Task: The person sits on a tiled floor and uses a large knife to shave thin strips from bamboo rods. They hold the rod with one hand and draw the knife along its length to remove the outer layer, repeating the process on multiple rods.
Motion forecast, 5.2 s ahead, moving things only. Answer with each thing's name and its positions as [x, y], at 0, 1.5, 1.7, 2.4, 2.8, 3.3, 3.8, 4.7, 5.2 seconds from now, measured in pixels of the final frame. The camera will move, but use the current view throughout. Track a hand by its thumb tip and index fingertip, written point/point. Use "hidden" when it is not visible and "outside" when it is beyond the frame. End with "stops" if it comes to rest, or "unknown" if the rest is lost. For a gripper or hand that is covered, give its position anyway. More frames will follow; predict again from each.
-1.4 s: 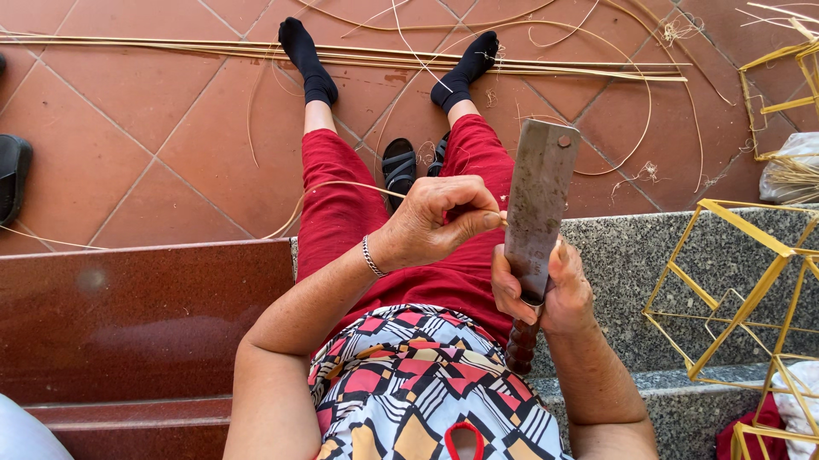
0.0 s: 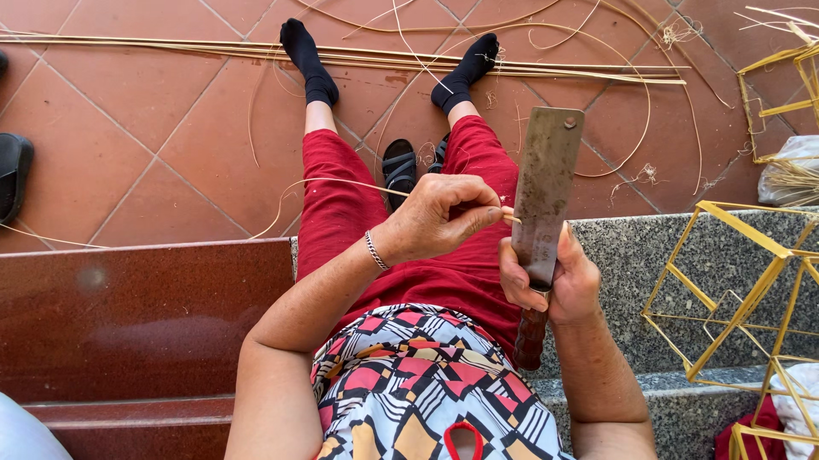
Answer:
large cleaver knife with wooden handle: [541, 233] [519, 229] [529, 219] [533, 210] [607, 262] [645, 419] [713, 339] [617, 169] [615, 143]
long thin bamboo strip: [371, 185] [383, 172] [381, 176] [372, 188] [342, 233] [354, 283] [361, 287] [355, 257] [357, 233]
left hand: [499, 217]/[491, 213] [517, 226]/[477, 219] [505, 213]/[485, 214] [471, 194]/[476, 203] [487, 317]/[505, 308] [424, 437]/[441, 425] [474, 436]/[495, 411] [482, 307]/[470, 289] [474, 258]/[464, 247]
right hand: [571, 224]/[507, 209] [551, 217]/[511, 217] [561, 211]/[514, 209] [566, 185]/[507, 191] [656, 268]/[550, 313] [688, 417]/[569, 424] [737, 366]/[631, 427] [665, 167]/[584, 168] [654, 136]/[591, 139]

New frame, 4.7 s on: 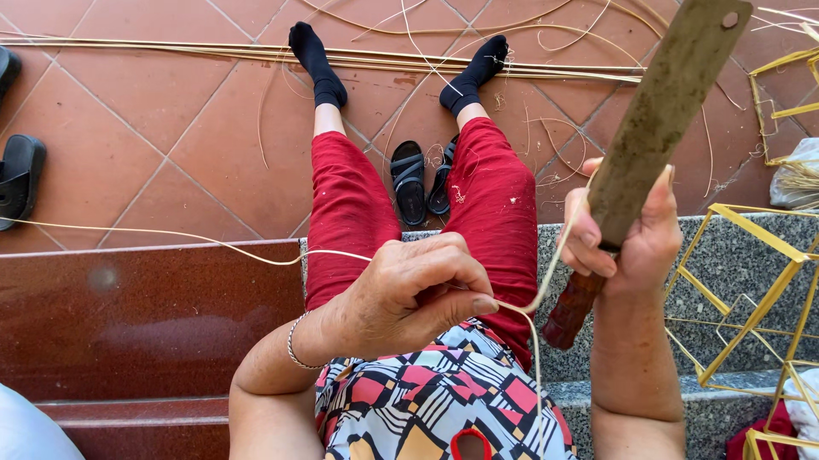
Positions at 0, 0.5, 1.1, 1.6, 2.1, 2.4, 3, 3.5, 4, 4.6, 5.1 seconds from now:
large cleaver knife with wooden handle: [631, 172] [628, 147] [580, 256] [534, 242] [575, 182] [574, 174] [562, 162] [560, 146] [548, 132] [568, 131] [553, 133]
long thin bamboo strip: [365, 258] [365, 234] [369, 228] [368, 219] [374, 232] [380, 218] [348, 228] [335, 233] [335, 221] [351, 194] [343, 196]
left hand: [493, 310]/[481, 292] [485, 261]/[475, 249] [482, 239]/[472, 229] [480, 237]/[449, 228] [485, 213]/[474, 206] [484, 205]/[477, 200] [467, 186]/[462, 184] [456, 184]/[452, 182] [440, 176]/[438, 175] [437, 178]/[437, 178] [430, 184]/[433, 183]
right hand: [681, 172]/[597, 172] [669, 140]/[603, 142] [626, 251]/[523, 222] [578, 247]/[510, 228] [613, 180]/[542, 178] [610, 163]/[545, 164] [599, 123]/[538, 132] [593, 101]/[536, 110] [571, 87]/[530, 98] [586, 91]/[548, 104] [572, 94]/[531, 108]

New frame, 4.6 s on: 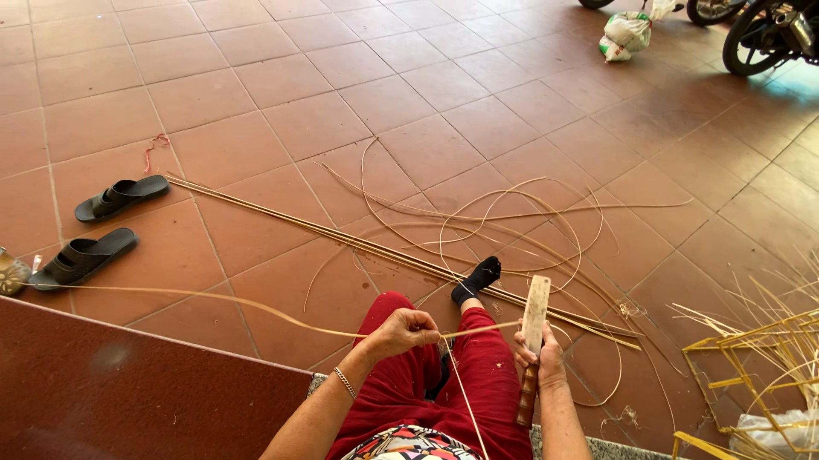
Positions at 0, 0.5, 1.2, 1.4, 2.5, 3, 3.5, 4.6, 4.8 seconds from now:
large cleaver knife with wooden handle: [532, 342] [522, 343] [517, 330] [488, 333] [477, 321] [479, 366] [448, 438] [570, 331] [574, 321]
long thin bamboo strip: [365, 336] [356, 337] [346, 323] [366, 317] [393, 299] [450, 389] [491, 452] [476, 376] [474, 360]
left hand: [440, 337]/[439, 339] [433, 341]/[434, 343] [422, 293]/[422, 295] [433, 296]/[430, 295] [453, 291]/[446, 290] [439, 400]/[442, 386] [395, 449]/[404, 439] [469, 375]/[471, 362] [474, 363]/[467, 351]
right hand: [545, 318]/[519, 320] [535, 319]/[508, 321] [539, 307]/[500, 298] [500, 305]/[471, 298] [479, 303]/[459, 296] [481, 392]/[486, 383] [469, 451]/[468, 432] [544, 355]/[537, 340] [550, 344]/[542, 334]

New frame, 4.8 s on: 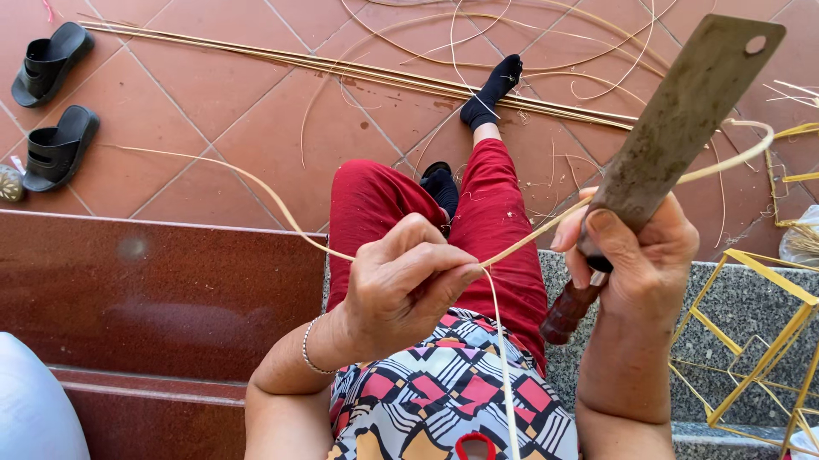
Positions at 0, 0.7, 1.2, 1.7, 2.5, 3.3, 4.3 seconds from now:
large cleaver knife with wooden handle: [644, 179] [535, 255] [580, 191] [565, 182] [564, 165] [569, 165] [534, 155]
long thin bamboo strip: [484, 264] [498, 274] [481, 233] [482, 227] [454, 201] [428, 183] [442, 122]
left hand: [481, 276]/[468, 264] [483, 280]/[454, 269] [473, 236]/[465, 230] [472, 231]/[468, 224] [446, 206]/[449, 205] [421, 189]/[423, 189] [431, 129]/[431, 128]
right hand: [599, 219]/[588, 205] [513, 286]/[499, 269] [551, 222]/[539, 211] [545, 197]/[532, 192] [550, 158]/[543, 158] [560, 143]/[554, 142] [531, 146]/[510, 130]

